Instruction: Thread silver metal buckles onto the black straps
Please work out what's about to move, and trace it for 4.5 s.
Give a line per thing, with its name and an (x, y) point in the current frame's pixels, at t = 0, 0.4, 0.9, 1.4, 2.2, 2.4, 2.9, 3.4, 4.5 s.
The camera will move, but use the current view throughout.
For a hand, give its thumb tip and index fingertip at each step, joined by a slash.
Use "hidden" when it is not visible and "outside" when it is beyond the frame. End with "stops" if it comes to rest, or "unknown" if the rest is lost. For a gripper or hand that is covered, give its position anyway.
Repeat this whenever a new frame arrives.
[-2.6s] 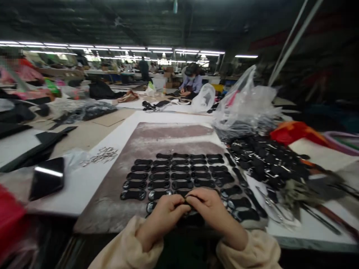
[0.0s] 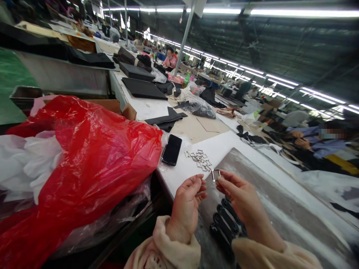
silver metal buckle: (216, 176) (224, 194) (232, 203) (234, 212) (239, 214) (221, 195) (212, 195) (215, 197) hidden
black strap with rounded ends: (233, 202) (233, 202) (233, 202) (233, 202) (233, 202) (233, 202) (231, 200) (246, 210) outside
left hand: (200, 179)/(201, 176) (218, 191)/(221, 185) (231, 202)/(231, 197) (232, 203)/(235, 199) (242, 217)/(242, 205) (221, 196)/(220, 188) (213, 190)/(211, 185) (214, 196)/(212, 189) outside
right hand: (218, 177)/(216, 171) (230, 201)/(226, 189) (236, 214)/(233, 199) (240, 221)/(236, 207) (251, 222)/(246, 213) (269, 211)/(271, 197) (235, 203)/(236, 202) (255, 217)/(250, 215) outside

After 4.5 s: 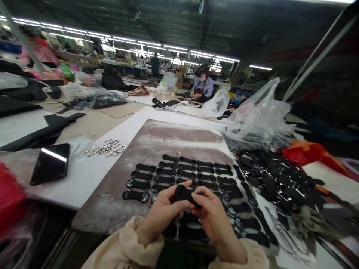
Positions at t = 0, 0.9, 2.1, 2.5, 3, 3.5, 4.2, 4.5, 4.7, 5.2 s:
silver metal buckle: hidden hidden (183, 196) (184, 198) (199, 204) (203, 209) (206, 223) (203, 224) (198, 214) (201, 216)
black strap with rounded ends: (186, 194) (200, 212) (191, 205) (187, 204) (202, 206) (209, 212) (203, 221) (203, 224) (198, 216) (203, 219)
left hand: (192, 203)/(191, 183) (207, 222)/(205, 211) (183, 195)/(183, 188) (181, 192)/(190, 192) (196, 201)/(201, 192) (205, 222)/(207, 198) (203, 222)/(205, 210) (204, 222)/(203, 212) (203, 216)/(202, 210) (203, 215)/(200, 202)
right hand: (193, 194)/(196, 196) (203, 214)/(206, 224) (200, 214)/(193, 203) (196, 212)/(189, 202) (198, 210)/(196, 198) (209, 218)/(215, 186) (207, 228)/(209, 187) (207, 230)/(208, 185) (203, 221)/(209, 182) (205, 219)/(216, 183)

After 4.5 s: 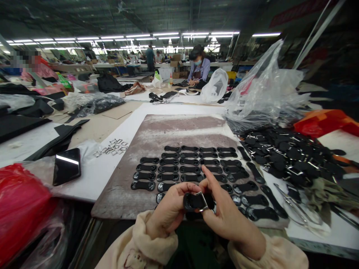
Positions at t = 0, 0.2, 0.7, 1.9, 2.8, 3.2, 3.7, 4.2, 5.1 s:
silver metal buckle: (202, 202) (197, 194) (201, 196) (199, 194) (201, 188) (200, 188) hidden hidden hidden
black strap with rounded ends: (199, 201) (195, 195) (199, 196) (200, 187) (202, 181) (202, 181) (202, 182) (202, 182) (201, 175)
left hand: (202, 200)/(201, 191) (201, 195)/(200, 190) (202, 194)/(198, 183) (197, 196)/(190, 176) (204, 189)/(203, 183) (204, 188)/(203, 185) (204, 188)/(202, 185) (204, 188)/(202, 182) (198, 181)/(200, 174)
right hand: (207, 207)/(204, 167) (203, 200)/(208, 164) (205, 197)/(213, 164) (197, 198)/(210, 167) (206, 187)/(207, 169) (206, 185)/(204, 177) (206, 184)/(204, 177) (207, 185)/(205, 178) (206, 178)/(204, 171)

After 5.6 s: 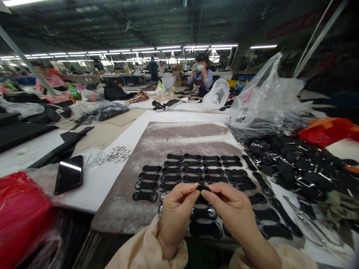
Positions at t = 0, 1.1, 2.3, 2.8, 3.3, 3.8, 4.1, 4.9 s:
black strap with rounded ends: (201, 188) (206, 200) (207, 201) (208, 206) (208, 205) (210, 205) (209, 204) (209, 200)
left hand: (197, 193)/(197, 186) (206, 204)/(208, 215) (208, 206)/(205, 216) (215, 213)/(217, 218) (213, 210)/(213, 213) (204, 206)/(211, 205) (202, 206)/(209, 205) (203, 202)/(207, 203)
right hand: (205, 191)/(205, 194) (208, 197)/(204, 200) (209, 201)/(219, 217) (211, 204)/(209, 212) (214, 204)/(211, 209) (214, 207)/(208, 204) (212, 209)/(207, 199) (214, 204)/(209, 197)

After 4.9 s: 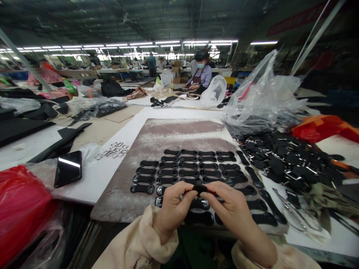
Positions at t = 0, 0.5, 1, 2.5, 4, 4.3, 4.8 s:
silver metal buckle: hidden hidden hidden hidden (80, 171) (85, 176) (76, 180)
left hand: (195, 191)/(199, 192) (197, 192)/(199, 199) (195, 191)/(199, 186) (70, 170)/(68, 172) (66, 175)/(72, 169) (78, 177)/(86, 171) (76, 177)/(73, 174)
right hand: (204, 192)/(200, 186) (203, 194)/(208, 204) (204, 191)/(204, 200) unknown

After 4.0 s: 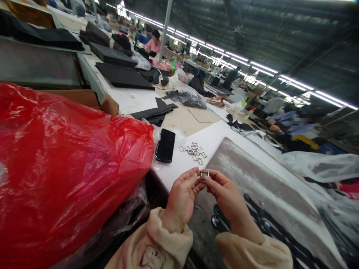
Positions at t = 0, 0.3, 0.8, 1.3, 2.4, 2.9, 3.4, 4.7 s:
silver metal buckle: (204, 176) (214, 191) (197, 183) (199, 192) hidden hidden hidden hidden
black strap with rounded ends: hidden hidden (227, 198) (226, 198) outside outside outside outside
left hand: (197, 174)/(199, 169) (214, 191)/(213, 184) (197, 180)/(198, 175) (204, 183)/(204, 181) outside outside outside outside
right hand: (207, 177)/(203, 173) (215, 196)/(215, 187) (235, 199)/(234, 196) (234, 202)/(235, 202) outside outside outside outside

